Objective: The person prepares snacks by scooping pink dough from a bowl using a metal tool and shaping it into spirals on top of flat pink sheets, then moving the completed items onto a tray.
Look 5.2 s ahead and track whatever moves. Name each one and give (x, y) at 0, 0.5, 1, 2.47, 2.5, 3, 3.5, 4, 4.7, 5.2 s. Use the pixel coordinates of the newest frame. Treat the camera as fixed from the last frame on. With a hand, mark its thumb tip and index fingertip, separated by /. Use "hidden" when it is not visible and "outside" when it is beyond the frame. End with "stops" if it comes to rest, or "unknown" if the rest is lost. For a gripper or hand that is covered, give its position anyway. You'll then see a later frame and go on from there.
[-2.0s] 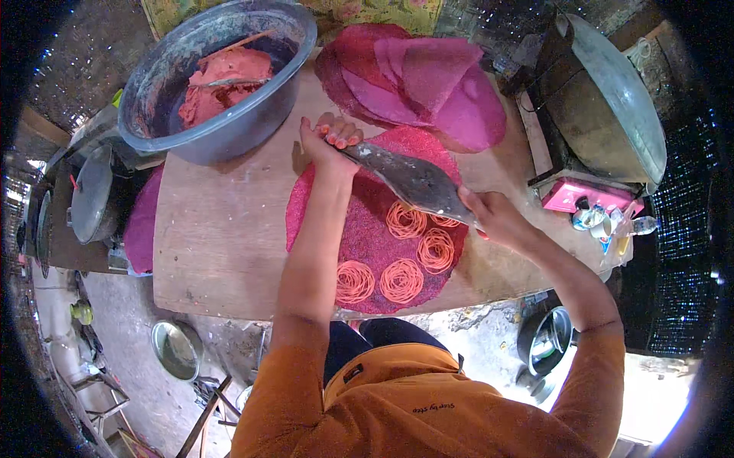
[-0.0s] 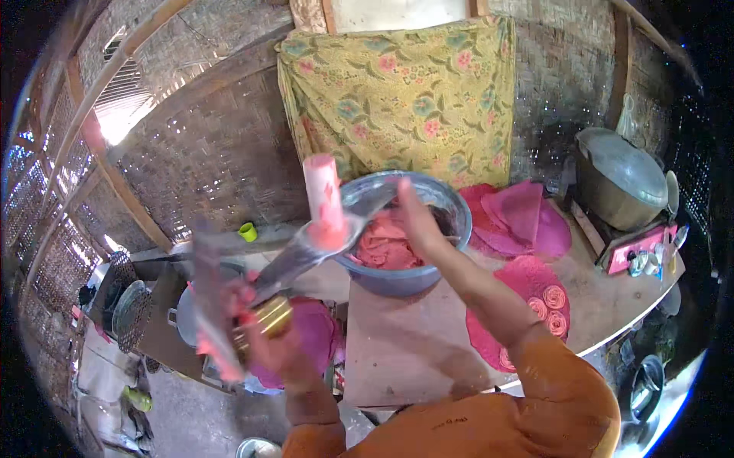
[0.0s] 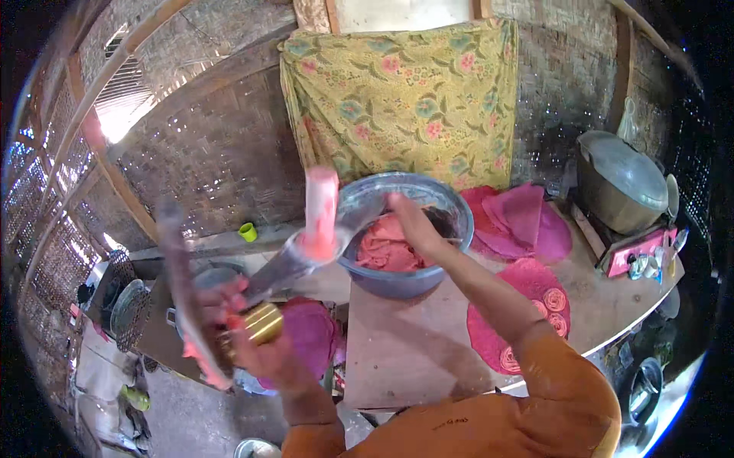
wooden press half with brass cylinder: (206, 315) (293, 332) (285, 353) (364, 205) (360, 207) (369, 197) (370, 204) (354, 186) (321, 200) (250, 209)
wooden press half with plunger: (314, 245) (344, 327) (346, 339) (281, 252) (277, 253) (293, 246) (288, 236) (357, 252) (269, 259) (339, 288)
metal dough knife: (450, 242) (389, 226) hidden (402, 196) (401, 196) (405, 182) (403, 184) (379, 137) (368, 218) (436, 229)
left hand: (258, 307)/(243, 305) (297, 324)/(290, 324) (312, 335)/(302, 335) (384, 203)/(371, 193) (381, 204)/(370, 193) (397, 199)/(384, 183) (385, 204)/(366, 187) (381, 193)/(368, 172) (334, 200)/(323, 185) (266, 232)/(270, 219)
right hand: (396, 200)/(400, 198) (409, 220)/(399, 211) (395, 238)/(388, 238) (440, 199)/(421, 181) (439, 204)/(419, 186) (432, 190)/(415, 177) (431, 189)/(414, 176) (415, 205)/(406, 160) (402, 233)/(388, 210) (379, 265)/(359, 280)

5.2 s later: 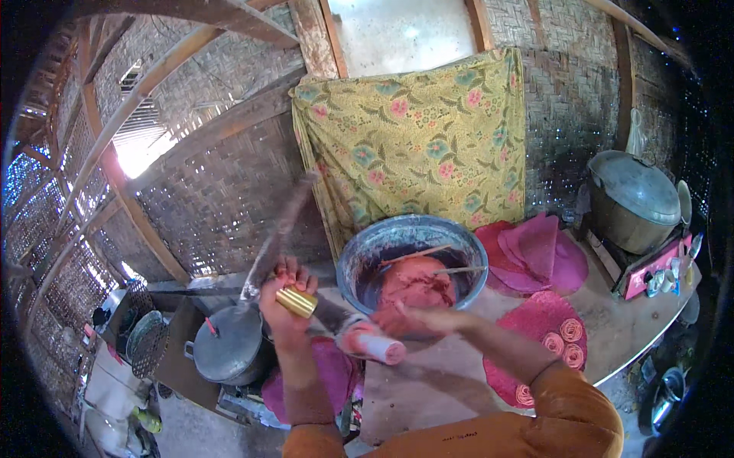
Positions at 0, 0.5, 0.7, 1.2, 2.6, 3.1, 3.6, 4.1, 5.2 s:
wooden press half with brass cylinder: (271, 261) (439, 370) (470, 376) (515, 384) (519, 355) (512, 360) (533, 352) (547, 349) (508, 342)
wooden press half with plunger: (358, 335) (528, 314) (527, 327) (536, 350) (518, 334) (514, 342) (536, 332) (549, 331) (508, 326)
left hand: (287, 283)/(290, 271) (449, 380)/(448, 363) (491, 391)/(488, 373) (544, 400)/(525, 367) (429, 343)/(438, 341) (427, 350)/(438, 349) (455, 337)/(468, 337) (467, 334)/(479, 335) (428, 332)/(438, 337)
right hand: (397, 310)/(378, 324) (537, 338)/(517, 324) (533, 378)/(539, 322) (587, 374)/(562, 356) (564, 330)/(565, 335) (556, 341)/(557, 342) (575, 323)/(573, 337) (586, 323)/(593, 333) (539, 313)/(532, 322)

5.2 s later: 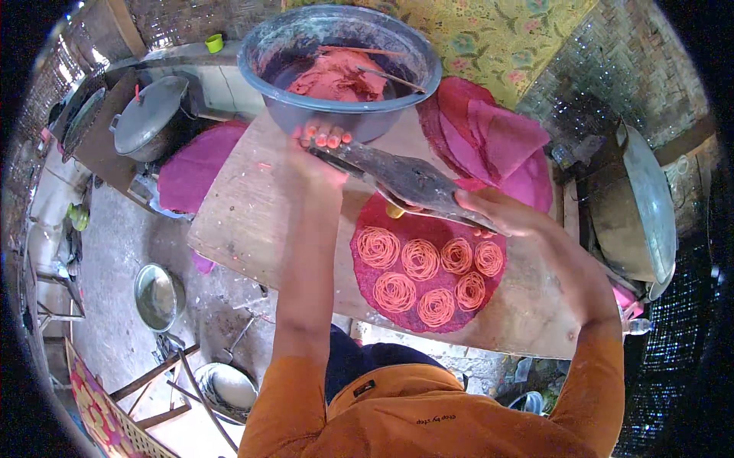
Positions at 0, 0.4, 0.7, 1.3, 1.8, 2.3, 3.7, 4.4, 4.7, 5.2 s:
wooden press half with brass cylinder: (398, 203) (404, 201) (393, 190) (418, 200) (437, 208) (436, 205) (373, 328) (146, 117) hidden (150, 83)
wooden press half with plunger: (411, 180) (412, 175) (404, 166) (414, 167) (445, 187) (446, 184) (351, 296) (390, 0) (126, 52) (149, 120)
metal dough knife: (390, 78) (390, 78) (390, 78) (390, 78) (390, 78) (390, 78) (390, 78) hidden hidden (375, 62)
left hand: (302, 125)/(309, 136) (300, 127)/(301, 137) (292, 118)/(295, 127) (298, 120)/(307, 139) (342, 138)/(350, 151) (340, 132)/(347, 145) (379, 289)/(389, 271) (179, 145)/(180, 125) unknown
right hand: (460, 193)/(448, 203) (463, 184)/(468, 210) (450, 178)/(449, 193) (460, 176)/(459, 187) (489, 190)/(498, 217) (491, 190)/(504, 215) (391, 212)/(395, 226) unknown

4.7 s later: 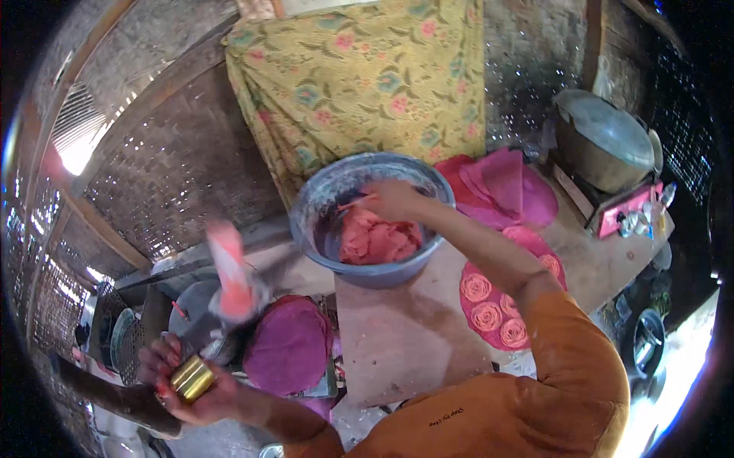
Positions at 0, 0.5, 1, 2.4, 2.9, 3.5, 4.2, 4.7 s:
wooden press half with brass cylinder: (149, 401) (252, 309) (342, 280) (272, 271) (254, 272) (300, 289) (252, 279) (260, 283)
wooden press half with plunger: (235, 298) (277, 339) hidden (257, 350) (247, 356) (234, 343) (248, 362) (248, 364)
metal dough knife: hidden (431, 215) (374, 269) (321, 260) (318, 272) (317, 274) (315, 276) (378, 214)
left hand: (169, 385)/(150, 356) (265, 312)/(248, 305) (350, 289)/(330, 267) (291, 271)/(272, 259) (277, 272)/(265, 260) (291, 294)/(274, 283) (267, 283)/(256, 274) (273, 295)/(250, 281)
right hand: (366, 202)/(368, 189) (459, 206)/(449, 202) (415, 281)/(380, 265) (374, 276)/(344, 255) (359, 280)/(335, 266) (357, 294)/(323, 284) (364, 293)/(337, 275) (396, 228)/(386, 219)

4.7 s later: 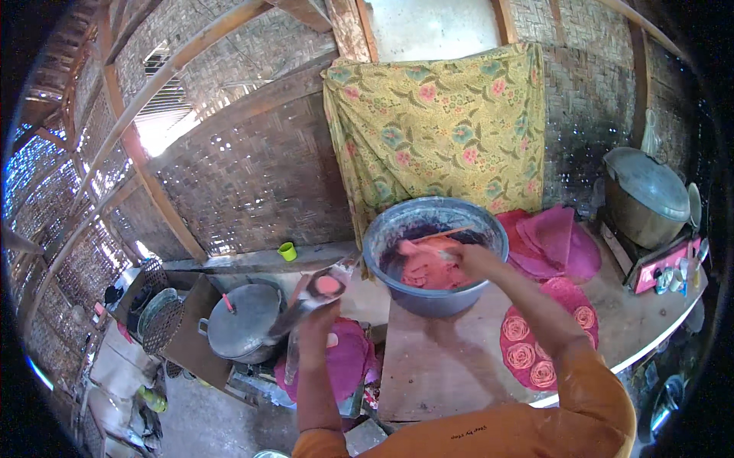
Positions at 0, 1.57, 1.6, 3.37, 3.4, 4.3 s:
wooden press half with brass cylinder: (325, 289) (571, 334) (581, 333) (599, 353) (614, 345) (568, 344)
wooden press half with plunger: (294, 355) (596, 301) (606, 299) (623, 314) (619, 316) (574, 324)
metal dough knife: (434, 251) (480, 255) stops
left hand: (333, 301)/(316, 286) (590, 359)/(589, 347) (591, 353)/(589, 343) (613, 294)/(581, 268) (620, 291)/(594, 260) (484, 320)/(508, 316)
right hand: (447, 264)/(439, 256) (631, 346)/(589, 356) (635, 343)/(593, 349) (636, 324)/(602, 348) (636, 324)/(601, 348) (598, 317)/(601, 342)

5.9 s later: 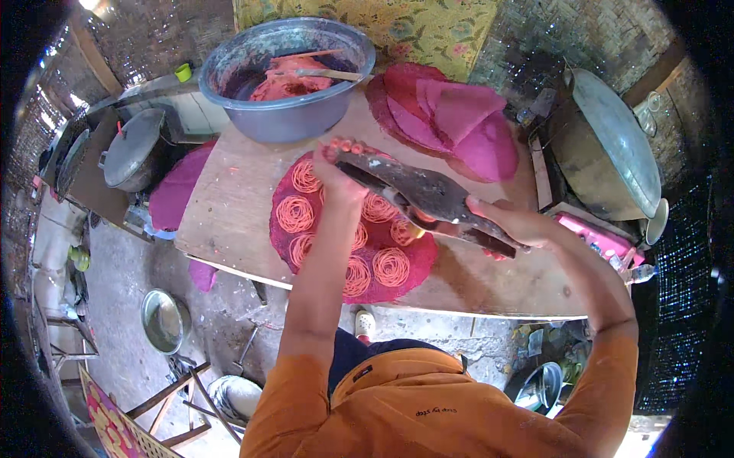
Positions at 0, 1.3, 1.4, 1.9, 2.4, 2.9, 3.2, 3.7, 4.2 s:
wooden press half with brass cylinder: (422, 219) hidden hidden (165, 236) (164, 222) (144, 214) (139, 217) (139, 224) hidden
wooden press half with plunger: (434, 195) (303, 203) (278, 209) (189, 214) (189, 207) (169, 205) (163, 207) (168, 215) (232, 215)
light pink round mesh sheet: (473, 128) (473, 128) (473, 128) (472, 99) (477, 68) (404, 169) (362, 203) (353, 218) (335, 206)
left hand: (319, 139)/(334, 145) (72, 183)/(131, 209) (65, 190)/(124, 210) (68, 204)/(116, 201) (83, 167)/(130, 172) (88, 151)/(125, 163) (83, 154)/(116, 167) (78, 168)/(112, 177) (109, 111)/(130, 132)
right hand: (471, 196)/(473, 240) (486, 148)/(478, 155) (487, 155)/(484, 158) (510, 118)/(510, 109) (530, 59)/(516, 48) (523, 160)/(523, 157) (440, 238)/(440, 235) (425, 253)/(433, 246) (335, 274)/(348, 244)

